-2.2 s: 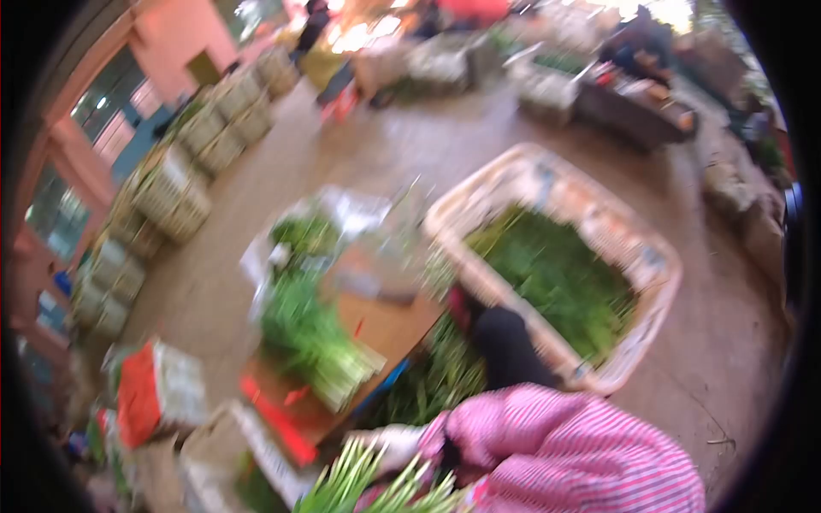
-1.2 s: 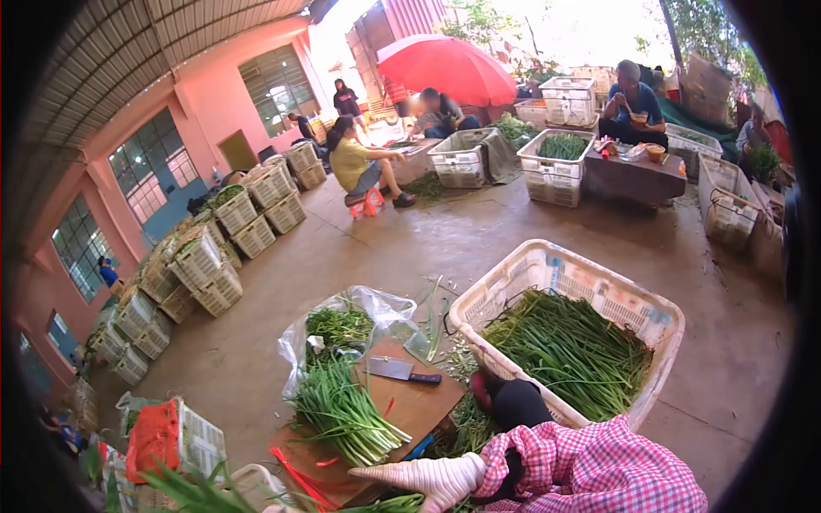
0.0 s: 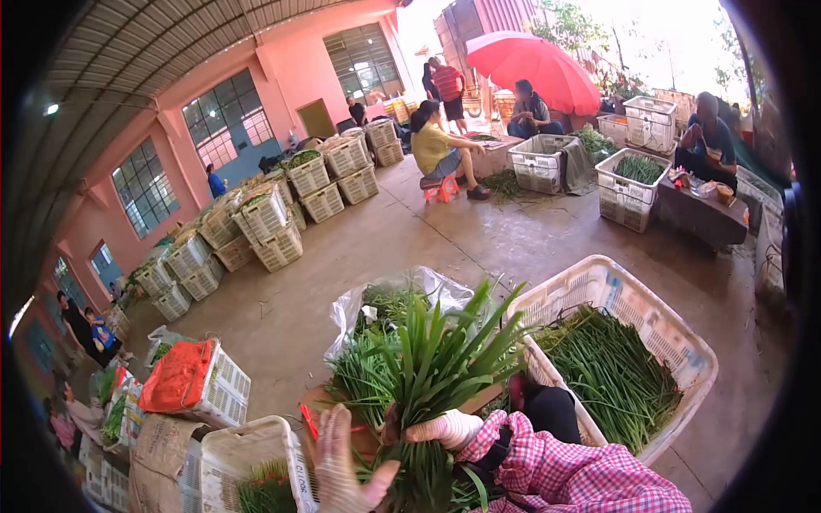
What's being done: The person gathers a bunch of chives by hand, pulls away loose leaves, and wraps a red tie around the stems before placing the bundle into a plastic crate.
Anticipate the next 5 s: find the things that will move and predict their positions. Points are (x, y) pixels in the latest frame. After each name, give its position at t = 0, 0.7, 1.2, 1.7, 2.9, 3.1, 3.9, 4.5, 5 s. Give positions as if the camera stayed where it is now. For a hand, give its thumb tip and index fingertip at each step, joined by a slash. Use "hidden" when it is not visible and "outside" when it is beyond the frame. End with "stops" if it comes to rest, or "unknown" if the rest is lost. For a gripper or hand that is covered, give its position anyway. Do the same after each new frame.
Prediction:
bunch of green chives: (430, 391) (350, 451) (317, 487) (316, 492) (281, 490) (279, 487) (303, 474) stops
left hand: (399, 463)/(346, 413) (431, 478)/(422, 442) (237, 464)/(249, 465) (207, 476)/(224, 476) (191, 499)/(196, 491) (188, 494)/(194, 486) (205, 474)/(214, 466) stops
right hand: (407, 439)/(386, 418) (377, 494)/(351, 483) (416, 478)/(408, 470) (428, 462)/(422, 462) (511, 439)/(514, 429) (492, 506)/(466, 497) (403, 490)/(401, 497) (451, 498)/(435, 478) (406, 497)/(400, 501)

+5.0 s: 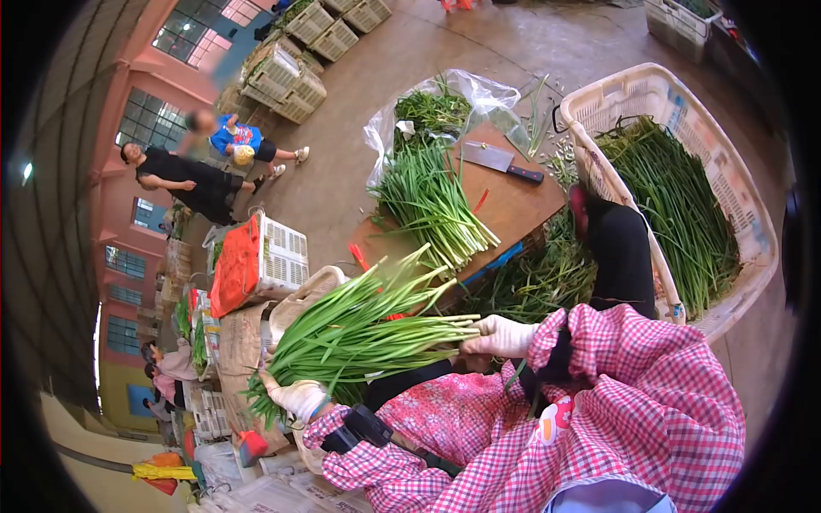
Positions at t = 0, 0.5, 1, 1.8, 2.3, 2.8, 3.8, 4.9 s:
bunch of green chives: (355, 333) (351, 343) (353, 340) (361, 349) (351, 347) (353, 349) (359, 354) (377, 351)
left hand: (258, 370)/(264, 356) (255, 377)/(258, 365) (253, 379)/(260, 360) (247, 370)/(258, 361) (243, 379)/(251, 371) (243, 378)/(251, 365) (247, 385)/(258, 378) (265, 367)/(276, 356)
right hand: (464, 346)/(458, 351) (482, 362)/(466, 342) (442, 340)/(439, 337) (520, 383)/(519, 379) (482, 326)/(471, 328) (486, 353)/(490, 364) (469, 332)/(444, 327) (571, 338)/(559, 354)

